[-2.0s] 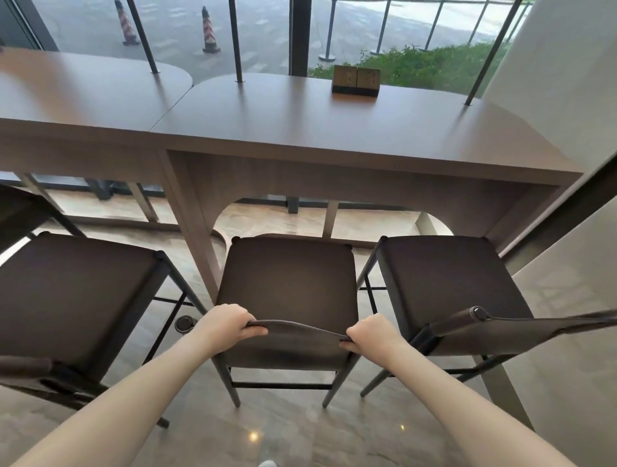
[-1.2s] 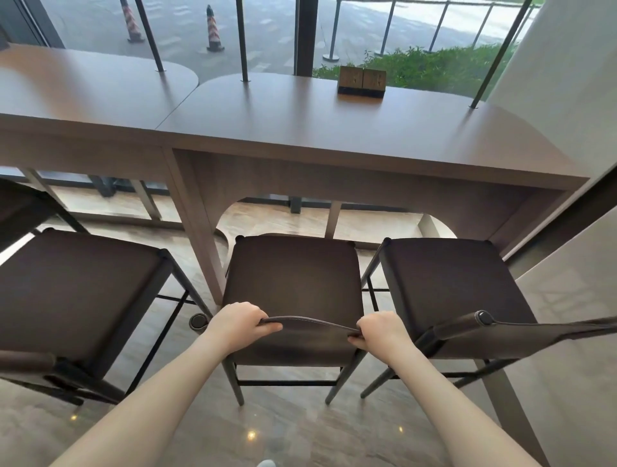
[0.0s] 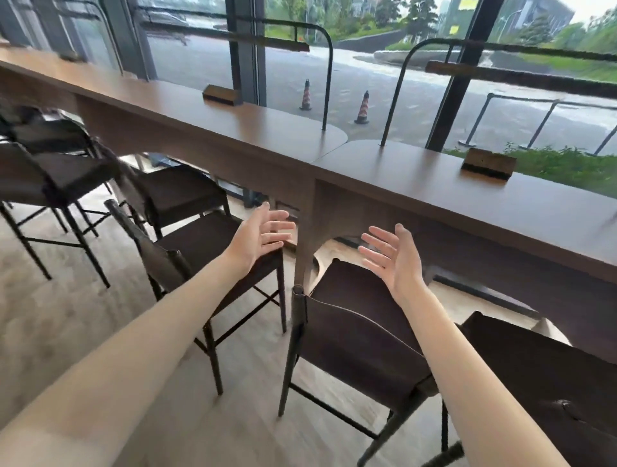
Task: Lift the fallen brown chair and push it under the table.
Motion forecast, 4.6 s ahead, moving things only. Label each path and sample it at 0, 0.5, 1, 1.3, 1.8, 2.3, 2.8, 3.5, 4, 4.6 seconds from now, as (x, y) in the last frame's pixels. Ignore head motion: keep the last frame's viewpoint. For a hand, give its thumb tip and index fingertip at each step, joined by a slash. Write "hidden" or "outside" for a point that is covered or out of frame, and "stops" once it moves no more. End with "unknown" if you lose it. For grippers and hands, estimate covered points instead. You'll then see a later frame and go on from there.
dark brown bar chair: (202, 258) (202, 258) (202, 258) (202, 258) (202, 258) (200, 256) (195, 256) (198, 242) (208, 231) (212, 229)
left hand: (266, 205)/(289, 217) outside/(32, 291) outside outside (111, 243)/(128, 226) (150, 242)/(165, 238) (148, 244)/(169, 247) (164, 237)/(166, 243) (193, 227)/(192, 232) (207, 231)/(206, 236)
right hand: (393, 226)/(367, 230) (184, 246)/(163, 257) (122, 227)/(103, 235) (127, 219)/(111, 224) (131, 244)/(144, 227) (158, 253)/(168, 261) (166, 259)/(173, 266) (184, 241)/(194, 248) (211, 231)/(224, 236) (225, 234)/(237, 238)

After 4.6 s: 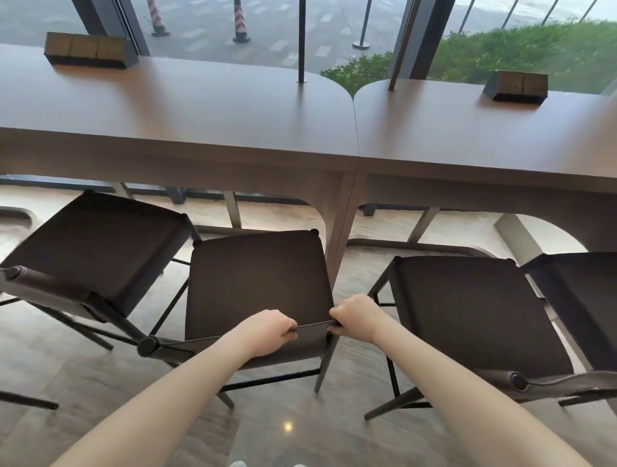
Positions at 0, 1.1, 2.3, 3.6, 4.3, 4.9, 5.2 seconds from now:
dark brown bar chair: (256, 300) (268, 292) (254, 283) (265, 277) stops
left hand: (296, 330)/(291, 333) (183, 326)/(170, 324) (281, 307)/(271, 309) (330, 241)/(346, 240) outside outside (598, 361)/(585, 340)
right hand: (328, 322)/(340, 315) (224, 323)/(234, 325) (299, 308)/(306, 308) (378, 264)/(358, 251) outside outside/(616, 320) (602, 377)/(583, 338)

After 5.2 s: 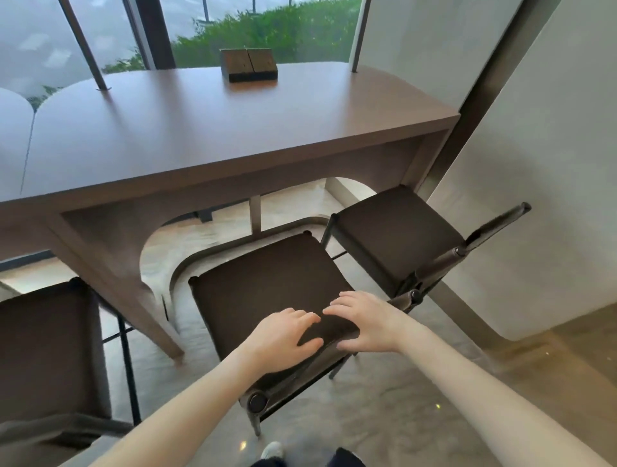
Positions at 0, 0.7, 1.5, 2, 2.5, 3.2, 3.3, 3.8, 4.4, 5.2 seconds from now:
dark brown bar chair: (275, 308) (281, 310) (275, 280) (277, 282) (288, 273) (267, 270) (263, 269) (249, 277) (246, 273) (246, 273)
left hand: (323, 336)/(321, 313) (372, 310)/(359, 315) (363, 239)/(355, 247) (371, 238)/(361, 245) (338, 294)/(326, 294) (284, 301)/(270, 308) (269, 304)/(255, 312) (213, 314)/(200, 321) (213, 286)/(215, 302) (249, 221)/(264, 222)
right hand: (337, 345)/(324, 309) (398, 315)/(408, 301) (372, 237)/(374, 226) (379, 238)/(382, 226) (342, 278)/(334, 274) (300, 287)/(306, 284) (288, 291)/(294, 287) (241, 302)/(251, 297) (220, 283)/(230, 294) (314, 211)/(294, 210)

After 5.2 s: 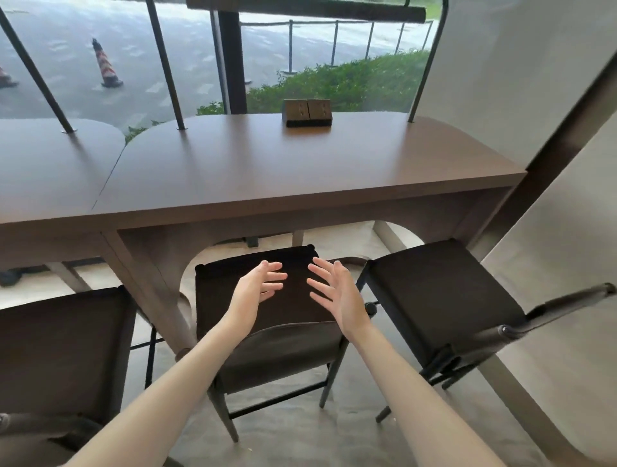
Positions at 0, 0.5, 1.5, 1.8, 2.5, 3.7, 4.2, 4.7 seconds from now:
dark brown bar chair: (448, 306) (448, 306) (448, 306) (452, 295) (459, 302) (469, 281) (472, 277) (471, 272)
left hand: (266, 263)/(283, 265) (465, 283)/(480, 291) (592, 318)/(580, 295) (600, 311)/(588, 295) (570, 304)/(561, 307) (518, 302)/(506, 306) (496, 302)/(477, 306) (473, 298)/(454, 300)
right hand: (333, 262)/(314, 258) (546, 306)/(513, 295) (588, 325)/(575, 293) (603, 306)/(582, 283) (594, 321)/(600, 307) (543, 277)/(535, 277) (537, 274)/(528, 277) (528, 280)/(523, 283)

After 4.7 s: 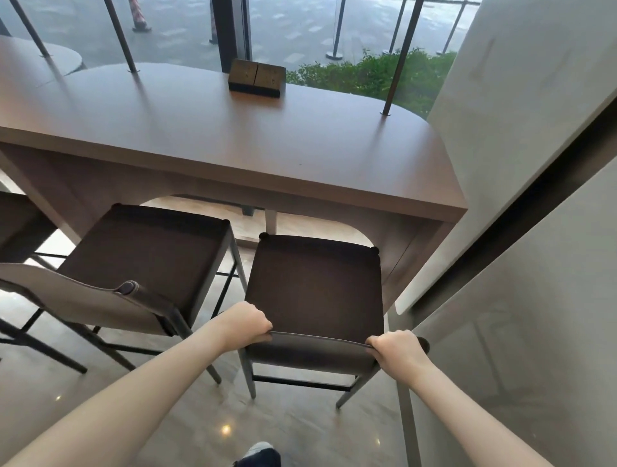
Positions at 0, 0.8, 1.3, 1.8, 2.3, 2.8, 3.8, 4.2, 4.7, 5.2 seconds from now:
dark brown bar chair: (313, 303) (310, 320) (310, 320) (310, 320) hidden hidden hidden hidden hidden hidden
left hand: (273, 330)/(259, 323) (323, 296)/(336, 309) (217, 257)/(246, 252) outside unknown
right hand: (372, 341)/(371, 343) (347, 299)/(333, 295) (327, 241)/(302, 239) (6, 331)/outside outside outside outside outside outside outside

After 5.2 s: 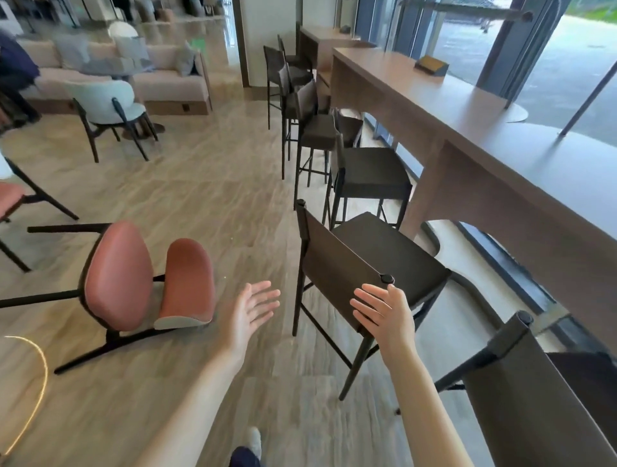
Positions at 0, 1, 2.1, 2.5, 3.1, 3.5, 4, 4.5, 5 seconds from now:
dark brown bar chair: (366, 270) (363, 267) (376, 260) (387, 254) (397, 262) (395, 265) (397, 266) (400, 254) (394, 246)
left hand: (249, 283)/(272, 284) (319, 230)/(336, 219) (354, 211)/(348, 212) (371, 203)/(364, 204) (381, 225)/(378, 229) (350, 246)/(361, 235) (378, 227)/(372, 228) (380, 206)/(375, 205) (369, 195)/(366, 195)
right hand: (387, 288)/(361, 289) (357, 264)/(365, 264) (394, 242)/(400, 252) (413, 232)/(423, 239) (446, 249)/(455, 257) (440, 263)/(454, 273) (436, 269)/(439, 276) (405, 286)/(410, 269) (381, 257)/(389, 232)

